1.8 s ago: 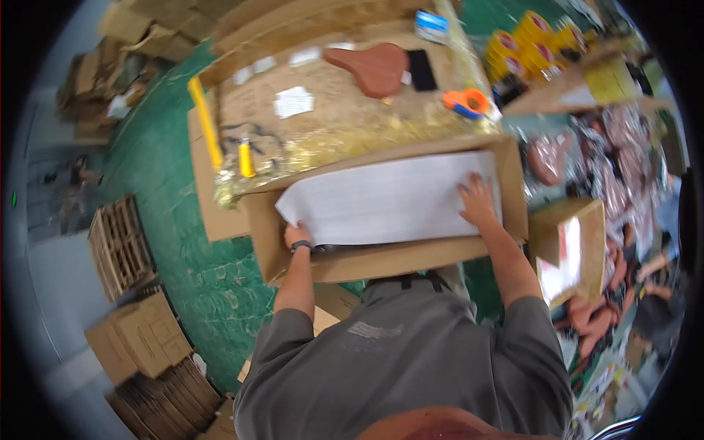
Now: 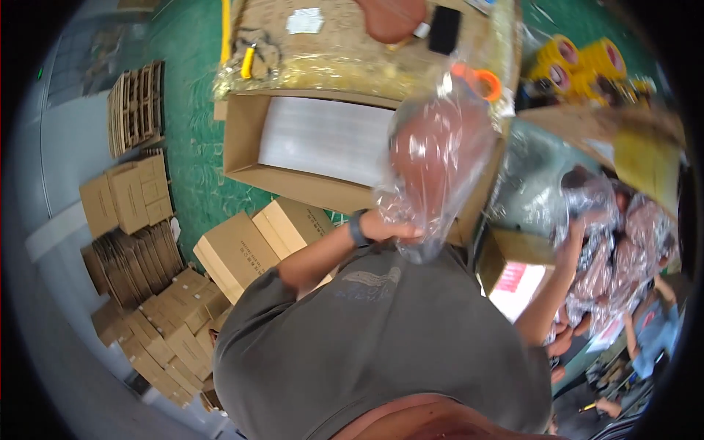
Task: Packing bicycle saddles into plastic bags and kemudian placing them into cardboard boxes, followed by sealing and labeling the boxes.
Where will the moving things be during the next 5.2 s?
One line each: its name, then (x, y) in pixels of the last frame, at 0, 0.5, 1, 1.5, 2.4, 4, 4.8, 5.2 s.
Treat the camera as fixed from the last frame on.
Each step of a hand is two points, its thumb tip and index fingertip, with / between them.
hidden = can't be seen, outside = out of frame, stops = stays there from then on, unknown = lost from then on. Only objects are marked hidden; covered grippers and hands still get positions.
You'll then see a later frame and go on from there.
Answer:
long cardboard box: (352, 159) (352, 159) (352, 159) (352, 159) (352, 159) (352, 159) (377, 167) (361, 159)
bagged brown saddle: (435, 154) (288, 147) (286, 126) (285, 134) (285, 134) (285, 134) (285, 134) hidden
bagged brown saddle: (586, 203) (344, 138) (318, 132) (320, 124) stops
bagged brown saddle: hidden hidden (601, 284) (625, 308) (388, 171) (355, 150) stops
bagged brown saddle: hidden hidden hidden hidden (585, 271) (400, 149) stops
bagged brown saddle: hidden hidden hidden hidden hidden (561, 279) (361, 158) (361, 158)
left hand: (410, 229)/(426, 204) (287, 124)/(294, 122) (311, 156)/(306, 132) (581, 272)/(576, 268) (357, 158)/(365, 145) (428, 256)/(442, 238) (290, 113)/(282, 109) (294, 121)/(266, 119)
right hand: (574, 230)/(576, 222) (328, 157)/(330, 149) (540, 222)/(544, 203) (603, 292)/(617, 288) (536, 302)/(550, 298) (541, 291)/(554, 270) (536, 189)/(529, 183) (450, 152)/(482, 152)

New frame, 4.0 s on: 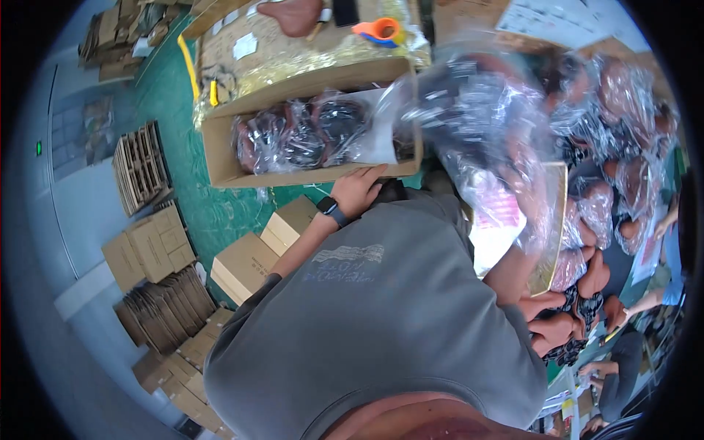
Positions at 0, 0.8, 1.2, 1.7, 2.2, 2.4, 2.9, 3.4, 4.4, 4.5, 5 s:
long cardboard box: (313, 126) (330, 140) (314, 139) (303, 126) (316, 131) (315, 131) (299, 127) (297, 129) (302, 155) (300, 161) (294, 145)
bagged brown saddle: (475, 110) (271, 111) (271, 111) (271, 111) hidden hidden hidden hidden hidden hidden hidden
orange and blue tape dispenser: (378, 32) (378, 32) (378, 32) (378, 32) (378, 32) (378, 32) (378, 32) (378, 32) (315, 88) (307, 105) (299, 177)
left hand: (377, 187)/(382, 164) (251, 126)/(247, 127) (255, 130)/(233, 137) (256, 152)/(239, 120) (314, 133)/(286, 124) (315, 131)/(288, 125) (304, 137)/(277, 132) (281, 129)/(274, 109) (292, 164)/(286, 126) (294, 174)/(288, 135) (291, 143)/(286, 106)
right hand: (507, 171)/(512, 146) (464, 89)/(462, 93) (381, 99)/(406, 86) (355, 124)/(361, 90) (373, 100)/(398, 79) (348, 112)/(368, 87) (300, 93)/(292, 69) (312, 132)/(319, 102) (305, 86)/(319, 74) (294, 91)/(305, 81) (292, 177)/(305, 169)

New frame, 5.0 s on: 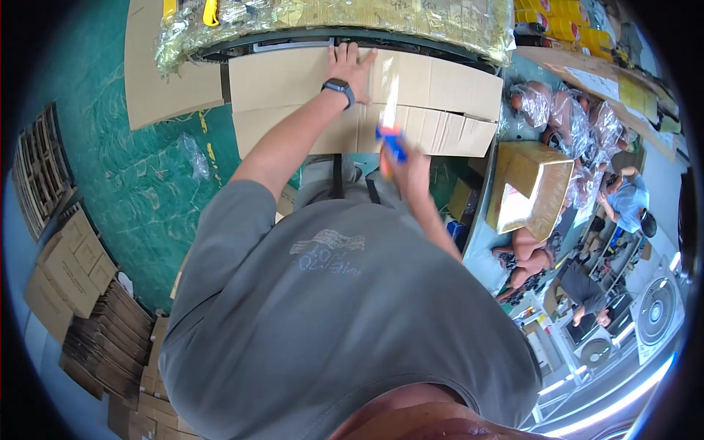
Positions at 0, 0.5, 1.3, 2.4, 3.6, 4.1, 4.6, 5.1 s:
long cardboard box: (363, 102) (358, 91) (273, 113) (385, 114) (407, 104) (353, 106) (334, 106) (331, 94)
orange and blue tape dispenser: (391, 148) (376, 177) (268, 97) (463, 149) (443, 144) (458, 131) outside outside
left hand: (367, 99)/(375, 49) (340, 80)/(316, 57) (167, 96)/(172, 81) (452, 105)/(437, 85) (441, 106)/(431, 84) (326, 76)/(296, 61) (223, 64)/(198, 77) (226, 61)/(200, 71)
right hand: (386, 149)/(398, 139) (372, 166)/(379, 155) (270, 116)/(249, 97) (472, 162)/(469, 148) (460, 132)/(448, 134) (480, 110)/(466, 112) outside outside

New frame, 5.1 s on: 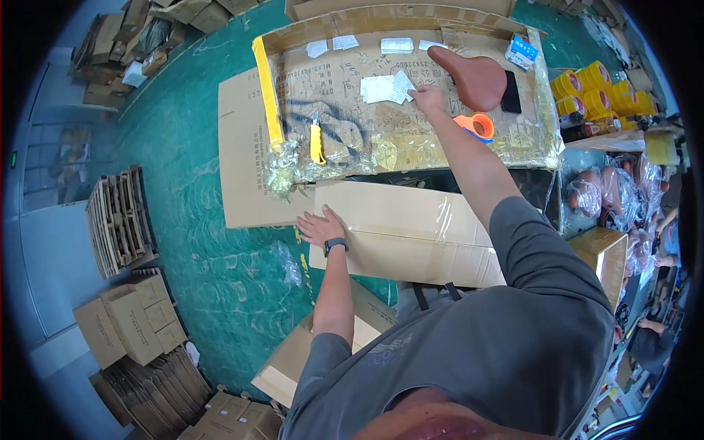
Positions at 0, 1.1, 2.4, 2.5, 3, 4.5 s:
small white label: (403, 86) (559, 278) (474, 263) (504, 254) (531, 221) hidden
left hand: (324, 206)/(302, 213) (562, 269)/(556, 266) (480, 280)/(476, 268) (506, 271)/(509, 262) (532, 253)/(545, 232) (583, 332)/(599, 318)
right hand: (408, 92)/(415, 93) (568, 285)/(567, 285) (537, 214)/(541, 212) (537, 215)/(537, 213) (533, 221)/(527, 225) (567, 372)/(572, 375)

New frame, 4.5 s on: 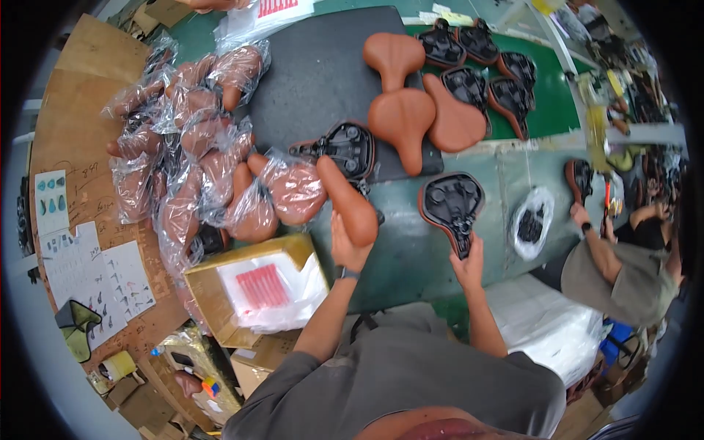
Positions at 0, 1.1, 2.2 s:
brown saddle with black underside: (350, 203) (302, 78) (302, 78)
brown saddle with black underside: (452, 207) (359, 67) (359, 67)
brown saddle with black underside: (453, 119) (451, 104) (389, 16)
brown saddle with black underside: (466, 88) (466, 88) (447, 42)
bagged brown saddle: (293, 187) (294, 169) (295, 171)
left hand: (369, 236)/(337, 213) (328, 155)/(298, 137) (352, 301)/(336, 278)
right hand: (452, 248)/(468, 225) (458, 104)/(484, 111) (415, 71)/(431, 67)

